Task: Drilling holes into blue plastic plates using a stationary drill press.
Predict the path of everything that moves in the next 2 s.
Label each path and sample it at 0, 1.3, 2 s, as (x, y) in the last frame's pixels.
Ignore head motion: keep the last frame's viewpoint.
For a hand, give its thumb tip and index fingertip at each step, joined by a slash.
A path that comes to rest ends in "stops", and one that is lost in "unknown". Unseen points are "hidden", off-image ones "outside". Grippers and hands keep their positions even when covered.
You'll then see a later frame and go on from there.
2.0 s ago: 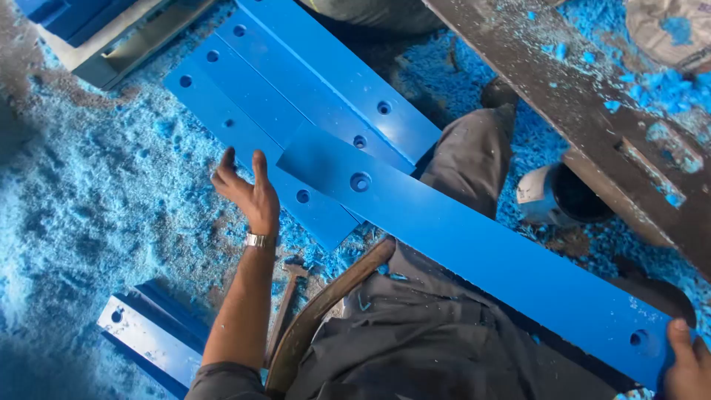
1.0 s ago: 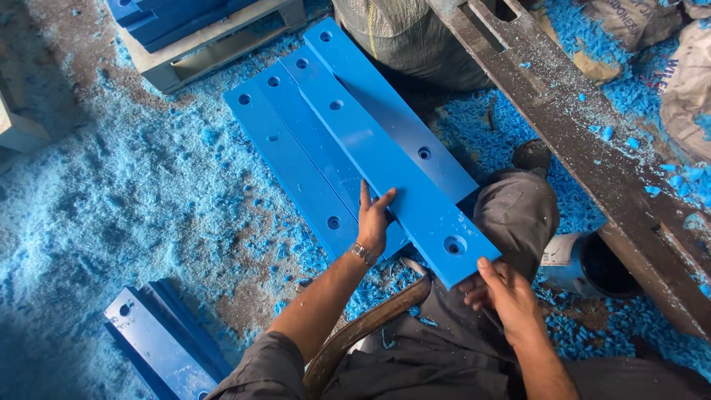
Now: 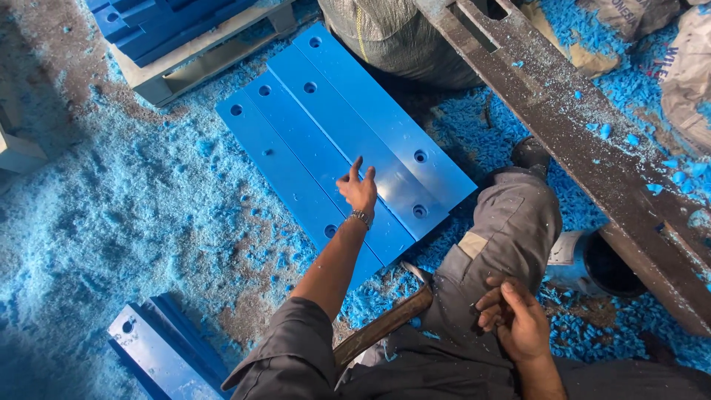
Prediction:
left hand: (372, 170)/(357, 159) outside outside
right hand: (511, 290)/(493, 284) outside outside

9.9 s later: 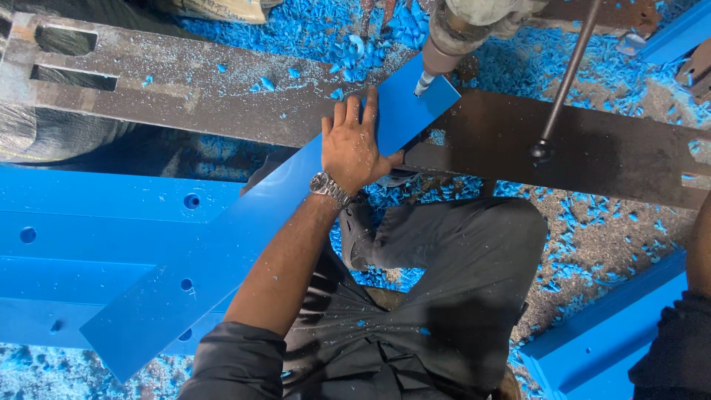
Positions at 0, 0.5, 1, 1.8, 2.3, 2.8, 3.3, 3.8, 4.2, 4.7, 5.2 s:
drill press feed lever: (569, 76) (569, 76) (569, 76) (633, 36) (620, 37) (604, 46) (604, 42) (594, 46) (581, 45) (587, 49) (600, 43)
left hand: (400, 164)/(369, 87) (401, 164)/(371, 89) (404, 162)/(371, 90) (406, 159)/(371, 86) (405, 158)/(371, 86) (407, 158)/(371, 85) (405, 160)/(369, 86) (403, 160)/(368, 88) (403, 160)/(367, 89) (404, 163)/(360, 90) (398, 168)/(352, 103)

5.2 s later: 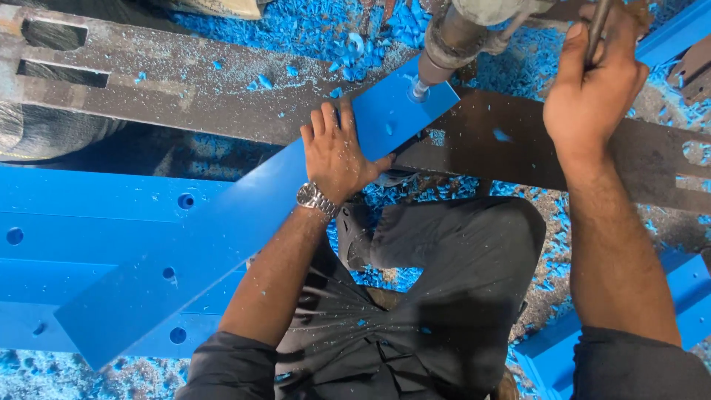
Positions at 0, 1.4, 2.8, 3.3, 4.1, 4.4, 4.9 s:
blue plastic plate: (264, 207) (277, 216) (277, 218) (285, 207) (286, 211) (281, 210) (280, 215)
left hand: (392, 164)/(344, 99) (349, 205)/(292, 152) (348, 208)/(293, 156) stops
right hand: (582, 40)/(583, 23) (573, 34)/(560, 75) (568, 38)/(553, 61) (577, 44)/(560, 73) (579, 41)/(561, 69) (577, 33)/(559, 63) (579, 33)/(560, 58)

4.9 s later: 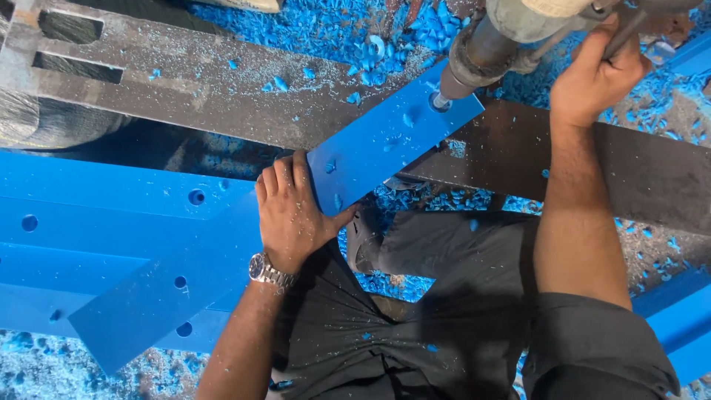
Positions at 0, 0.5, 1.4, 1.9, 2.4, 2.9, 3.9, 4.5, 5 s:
blue plastic plate: (287, 209) (288, 209) (287, 212) (291, 213) (292, 214) (289, 213) (292, 218) stops
drill press feed lever: (627, 31) (632, 34) (622, 33) (617, 29) (624, 39) (630, 35) hidden hidden (616, 41)
left hand: (357, 208)/(300, 150) (354, 211)/(298, 153) (354, 211)/(298, 155) (355, 213)/(296, 156) (358, 215)/(300, 155) (356, 213)/(298, 158) (359, 211)/(305, 157) (360, 219)/(307, 164) (356, 240)/(326, 169)
right hand: (612, 21)/(588, 48) (621, 25)/(600, 45) (595, 19)/(590, 28) (601, 9)/outside (615, 20)/outside (613, 22)/(629, 16) unknown

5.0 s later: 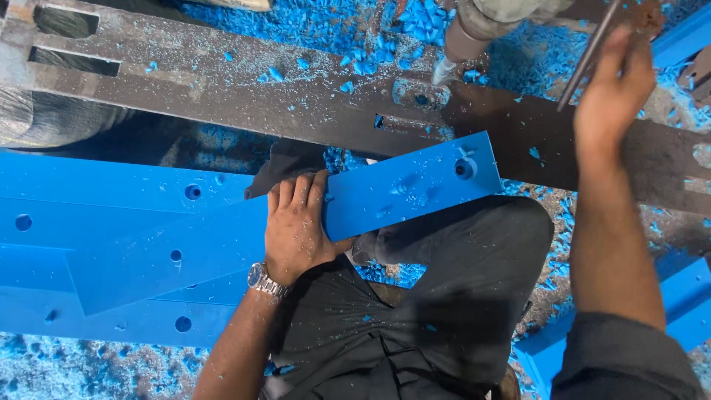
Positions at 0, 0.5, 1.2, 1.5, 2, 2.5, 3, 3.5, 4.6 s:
blue plastic plate: (291, 221) (294, 220) (284, 231) (300, 239) (288, 241) (424, 150) (493, 254) (370, 226) (330, 193)
drill press feed lever: (589, 56) (570, 102) (570, 102) (570, 102) (570, 102) (570, 102) (570, 102) (570, 102) (597, 65)
left hand: (352, 241)/(324, 172) (357, 245)/(334, 175) (352, 253)/(337, 183) (375, 316)/(389, 291) (376, 314)/(369, 286) (420, 283)/(336, 233) (408, 278)/(452, 233) (312, 293)/(323, 232) (375, 209)/(356, 150)
right hand: (610, 49)/(594, 60) (473, 182)/(477, 171) (522, 190)/(535, 190) (369, 209)/(379, 194) (281, 228)/(329, 211) (513, 200)/(489, 169) (592, 294)/(573, 231) (406, 229)/(386, 226) (567, 88)/(546, 99)

